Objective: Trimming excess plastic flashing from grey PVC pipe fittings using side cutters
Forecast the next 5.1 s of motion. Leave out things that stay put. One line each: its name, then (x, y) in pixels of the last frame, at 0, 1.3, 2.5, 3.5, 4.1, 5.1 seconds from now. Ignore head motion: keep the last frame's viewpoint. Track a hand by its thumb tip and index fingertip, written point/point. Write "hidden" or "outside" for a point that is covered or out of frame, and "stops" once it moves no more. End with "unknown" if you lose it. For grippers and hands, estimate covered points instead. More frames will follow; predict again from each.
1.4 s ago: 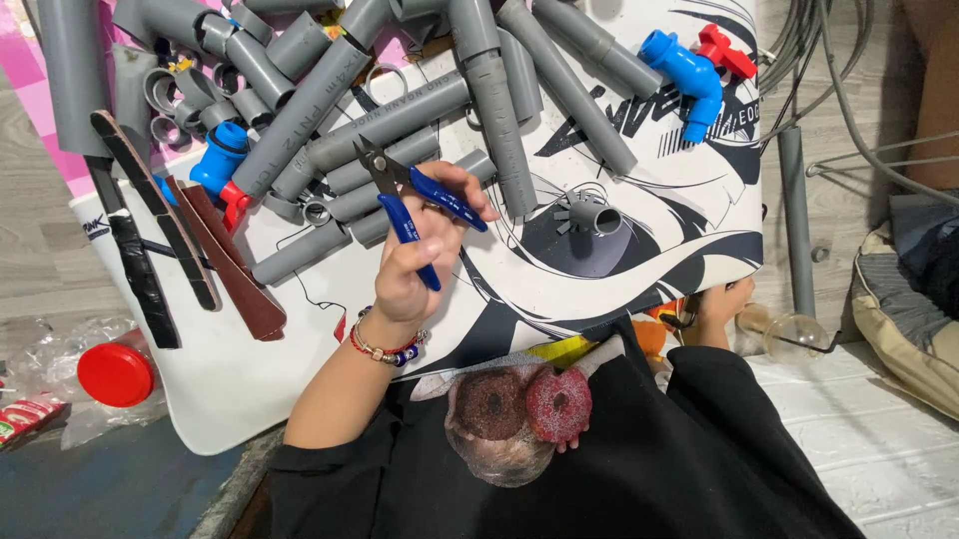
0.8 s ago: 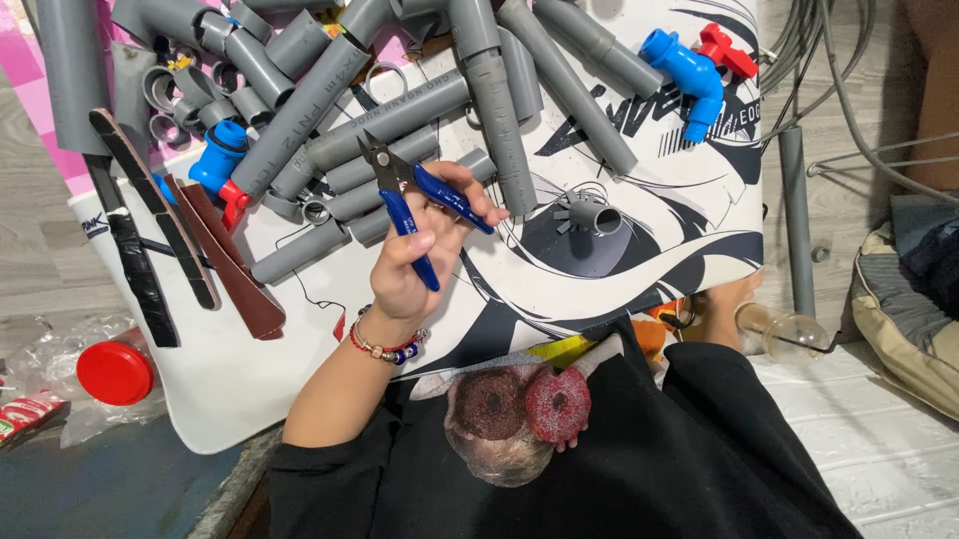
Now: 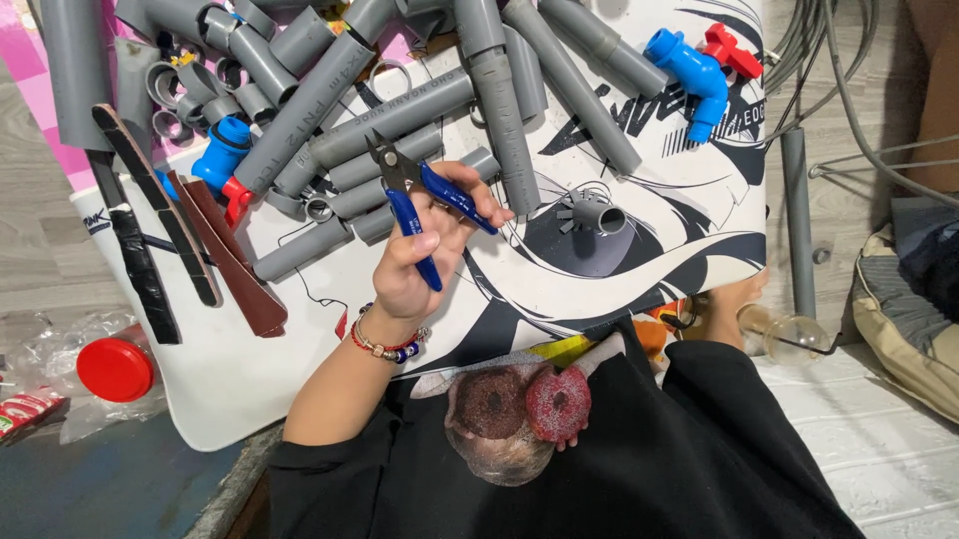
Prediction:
blue-handled side cutters: (415, 192) (414, 188) (409, 191) (442, 207) (492, 231) (484, 235)
grey PVC pipe with star-shaped flared end: (593, 214) (593, 214) (593, 214) (593, 214) (581, 151) (525, 169)
left hand: (433, 245)/(472, 170) (430, 237)/(468, 167) (427, 239)/(465, 169) (429, 191)/(480, 223) (476, 213)/(523, 235) (503, 255)/(523, 221)
right hand: (740, 261)/(743, 261) (727, 269)/(749, 270) (735, 271)/(739, 265) (608, 272)/(643, 199) (569, 164)/(619, 154) (533, 172)/(544, 163)

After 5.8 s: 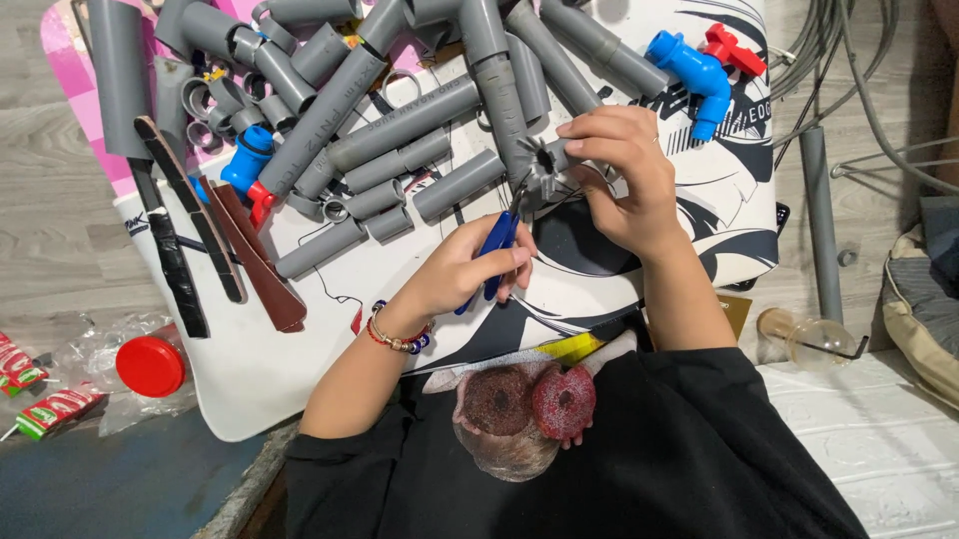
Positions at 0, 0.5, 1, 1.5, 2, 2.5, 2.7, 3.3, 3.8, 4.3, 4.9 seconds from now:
blue-handled side cutters: (503, 237) (505, 236) (517, 239) (519, 241) (520, 245) (528, 242) (528, 242) (527, 242) (530, 242) (527, 241) (519, 238)
grey PVC pipe with star-shaped flared end: (551, 162) (559, 174) (562, 175) (562, 177) (604, 161) (599, 167) (588, 175) stops
left hand: (523, 251)/(531, 257) (532, 261)/(535, 237) (531, 262)/(533, 250) (533, 265)/(537, 268) (527, 290)/(545, 252) (534, 276)/(550, 242) (534, 275)/(550, 242) (532, 270)/(551, 250) (539, 274)/(549, 249) (536, 273)/(543, 249) (531, 271)/(539, 212)
right hand: (566, 154)/(565, 147) (555, 163)/(557, 154) (562, 154)/(546, 161) (557, 165)/(537, 165) (578, 175)/(595, 144) (575, 175)/(585, 153) (565, 181)/(568, 168) (570, 185)/(567, 167) (565, 176)/(568, 165) (561, 177)/(560, 161) (558, 178)/(558, 145)

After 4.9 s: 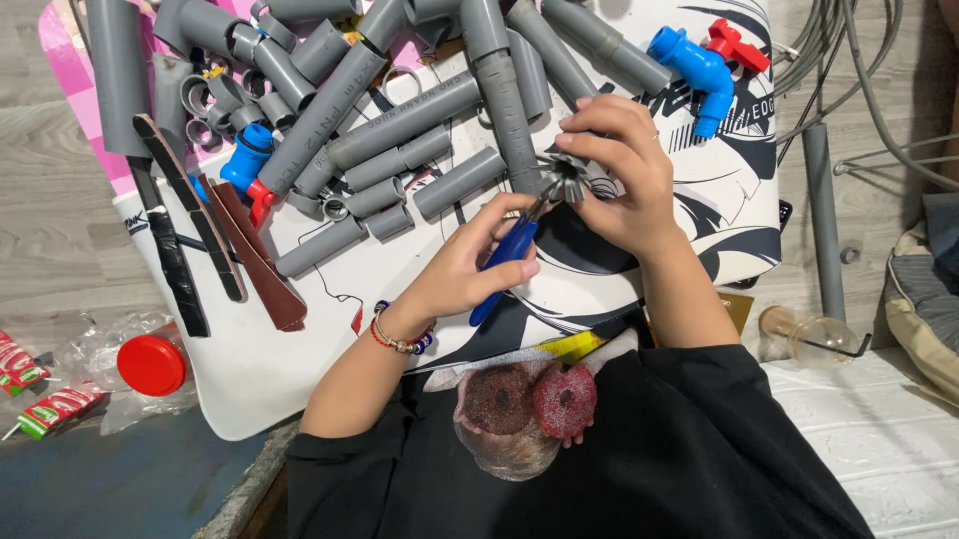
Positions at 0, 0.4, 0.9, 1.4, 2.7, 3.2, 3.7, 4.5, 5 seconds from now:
blue-handled side cutters: (520, 237) (514, 232) (514, 229) (511, 229) (514, 239) (515, 239) (508, 235) (496, 225) (497, 228)
grey PVC pipe with star-shaped flared end: (583, 171) (569, 144) (567, 144) (566, 136) (559, 174) (569, 173) (580, 170) (569, 164) (552, 157)
left hand: (531, 269)/(540, 210) (525, 255)/(538, 193) (524, 255)/(531, 177) (523, 256)/(530, 183) (532, 274)/(526, 164) (537, 275)/(537, 164) (525, 270)/(526, 171) (517, 263)/(523, 189) (517, 263)/(527, 194)
right hand: (559, 176)/(559, 143) (569, 169)/(588, 108) (553, 178)/(562, 125) (549, 189)/(556, 133) (546, 166)/(560, 149) (552, 165)/(546, 140) (567, 156)/(564, 137) (560, 157)/(563, 127) (546, 165)/(548, 120)

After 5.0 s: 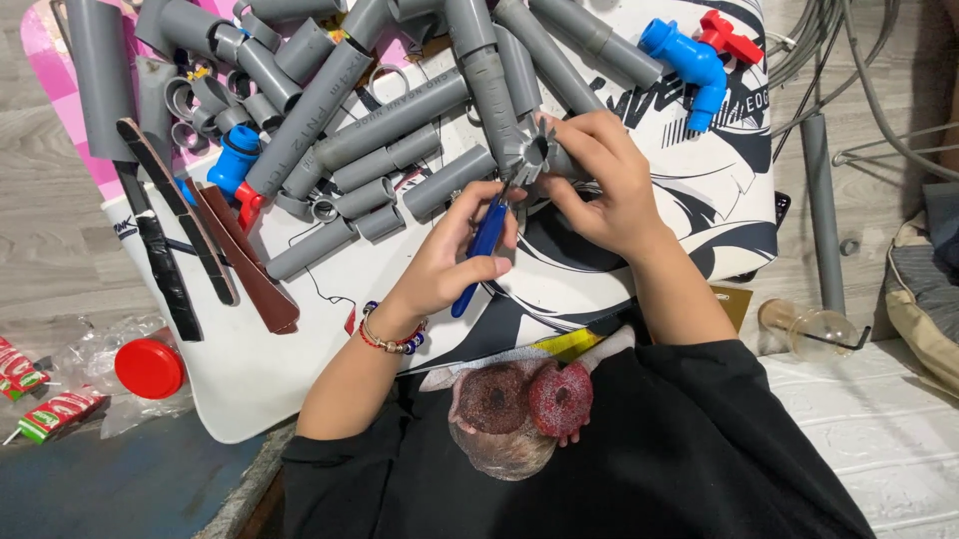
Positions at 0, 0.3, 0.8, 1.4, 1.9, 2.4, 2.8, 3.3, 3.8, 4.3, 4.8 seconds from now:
blue-handled side cutters: (490, 228) (489, 227) (491, 226) (475, 211) (476, 204) (489, 214) (509, 213) stops
grey PVC pipe with star-shaped flared end: (545, 154) (542, 153) (541, 151) (530, 169) (579, 135) stops
left hand: (511, 263)/(520, 193) (507, 258)/(520, 196) (508, 255)/(519, 199) (499, 233)/(497, 176) (493, 227)/(499, 167) (510, 244)/(492, 175) (523, 239)/(520, 173) stops
right hand: (539, 163)/(540, 117) (532, 169)/(533, 124) (535, 167)/(541, 131) (515, 188)/(536, 154) (885, 192)/(884, 179) (750, 254)/(767, 257) (736, 246)/(762, 242) (760, 261)/(770, 262) (779, 251)/(775, 258) (756, 274)/(766, 268) (762, 254)/(782, 237)

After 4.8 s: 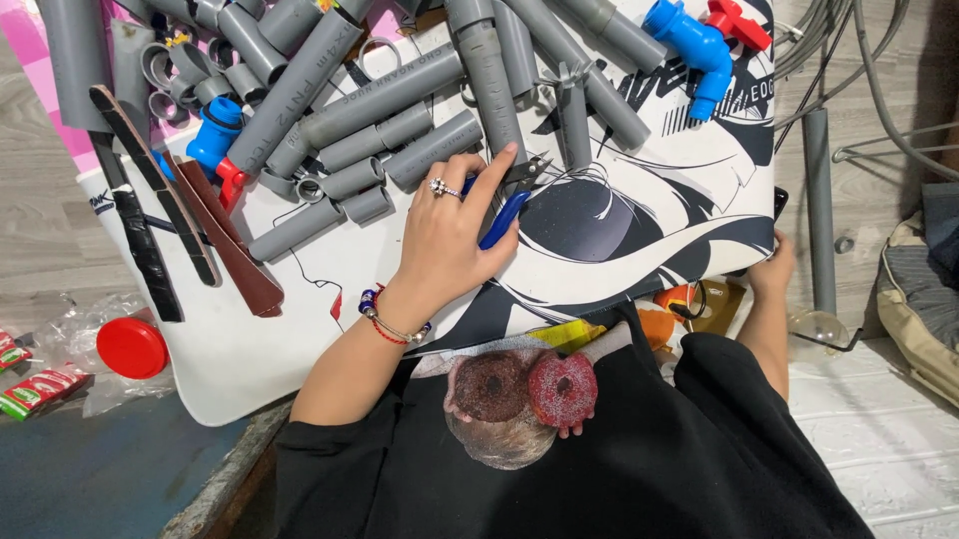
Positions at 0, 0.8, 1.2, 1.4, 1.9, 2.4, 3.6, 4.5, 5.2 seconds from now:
right hand: (754, 249)/(774, 232) (735, 225)/(770, 225) (734, 237)/(758, 241) (742, 239)/(757, 243) (739, 239)/(763, 240) (731, 237)/(774, 232) (749, 225)/(774, 212) (740, 265)/(766, 239) (750, 258)/(772, 237)

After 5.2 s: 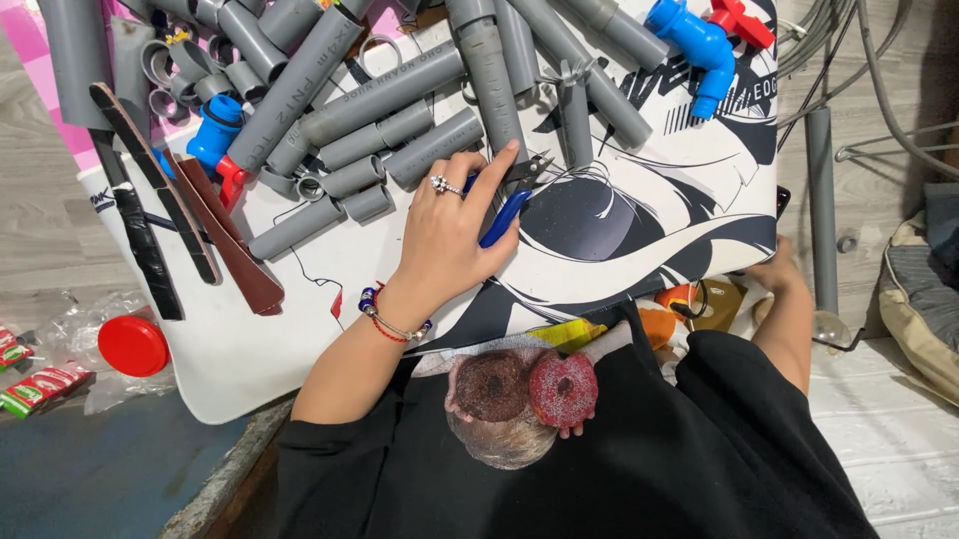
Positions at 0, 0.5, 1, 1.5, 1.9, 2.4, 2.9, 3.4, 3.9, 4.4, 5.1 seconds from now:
blue-handled side cutters: (502, 189) (502, 187) (501, 187) (501, 186) (498, 188) (493, 189) (451, 213) (398, 185) (473, 148) (431, 253) (428, 235)
left hand: (516, 216)/(518, 145) (515, 216)/(517, 145) (515, 214)/(518, 143) (514, 215)/(516, 143) (512, 215)/(514, 145) (506, 217)/(510, 147) (448, 230)/(446, 139) (449, 205)/(360, 110) (347, 253)/(343, 140) (23, 113)/(3, 108) (134, 129)/(76, 82)
right hand: (746, 257)/(768, 237) (746, 261)/(771, 236) (765, 230)/(774, 231) (756, 219)/(773, 218) (752, 215)/(772, 211) (757, 217)/(782, 209) outside (450, 288)/(420, 160) (475, 259)/(419, 168) (424, 316)/(398, 293) (433, 289)/(416, 270)

